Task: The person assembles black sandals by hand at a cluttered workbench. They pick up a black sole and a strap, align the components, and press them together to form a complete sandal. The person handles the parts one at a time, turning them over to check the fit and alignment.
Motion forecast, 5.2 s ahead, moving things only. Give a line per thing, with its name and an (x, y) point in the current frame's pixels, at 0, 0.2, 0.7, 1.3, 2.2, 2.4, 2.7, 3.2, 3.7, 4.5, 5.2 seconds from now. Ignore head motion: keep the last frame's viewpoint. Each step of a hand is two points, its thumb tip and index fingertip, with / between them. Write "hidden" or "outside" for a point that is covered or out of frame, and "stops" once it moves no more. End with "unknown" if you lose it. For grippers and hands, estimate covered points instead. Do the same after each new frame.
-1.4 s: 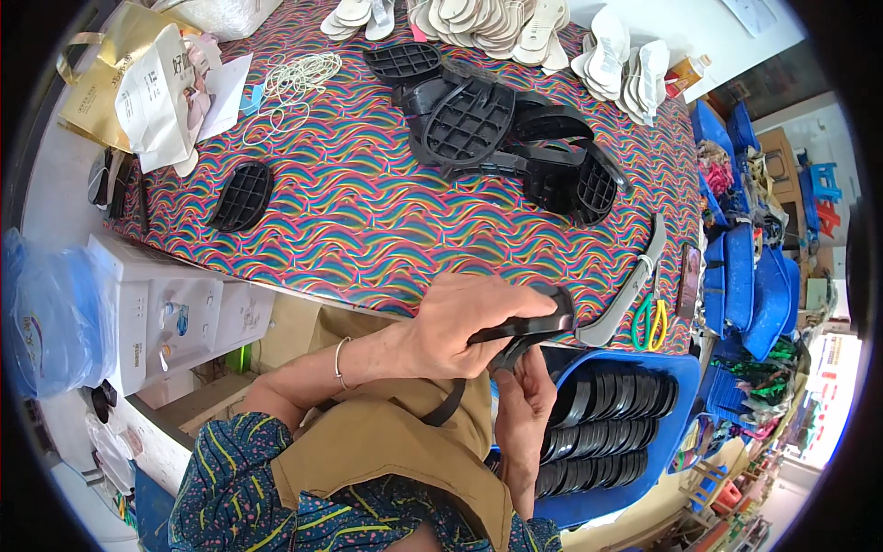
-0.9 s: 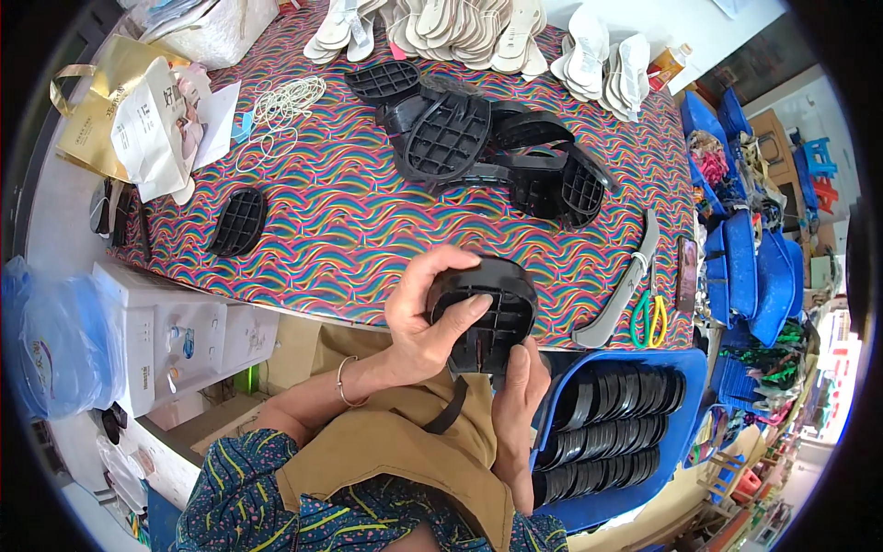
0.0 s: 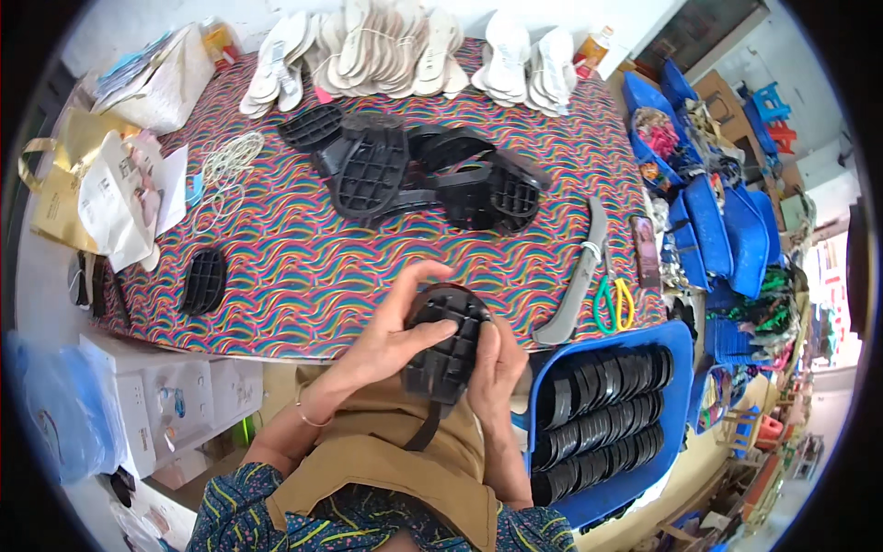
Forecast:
black plastic platform sole piece with grid ribs: (444, 342) (456, 351) (489, 335) (484, 334) (476, 349) (468, 344) (434, 338) (412, 377) (422, 355) (431, 337) (432, 331)
left hand: (457, 328)/(447, 271) (420, 328)/(458, 276) (430, 309)/(465, 292) (450, 334)/(456, 302) (461, 314)/(460, 292) (461, 317)/(468, 289) (436, 319)/(445, 287) (426, 344)/(444, 300) (427, 325)/(436, 280) (427, 307)/(423, 267) (422, 303)/(421, 269)
right hand: (491, 325)/(478, 315) (499, 334)/(491, 316) (538, 327)/(523, 310) (534, 335)/(524, 315) (521, 337)/(507, 318) (516, 332)/(497, 321) (491, 328)/(476, 307) (442, 329)/(436, 316) (467, 319)/(457, 305) (477, 309)/(469, 290) (476, 312)/(474, 293)

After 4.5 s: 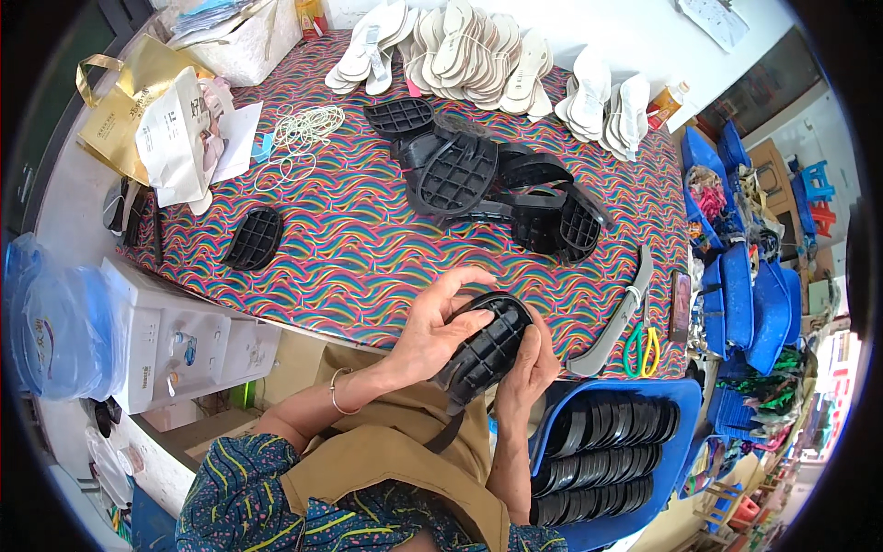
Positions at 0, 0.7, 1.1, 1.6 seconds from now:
black plastic platform sole piece with grid ribs: (483, 344) (483, 338) (481, 308) (480, 307)
left hand: (489, 314)/(494, 276) (484, 310)/(490, 277) (469, 279)/(467, 248) (467, 286)/(459, 255)
right hand: (532, 326)/(524, 307) (526, 329)/(527, 311) (500, 355)/(486, 336) (494, 345)/(492, 320)

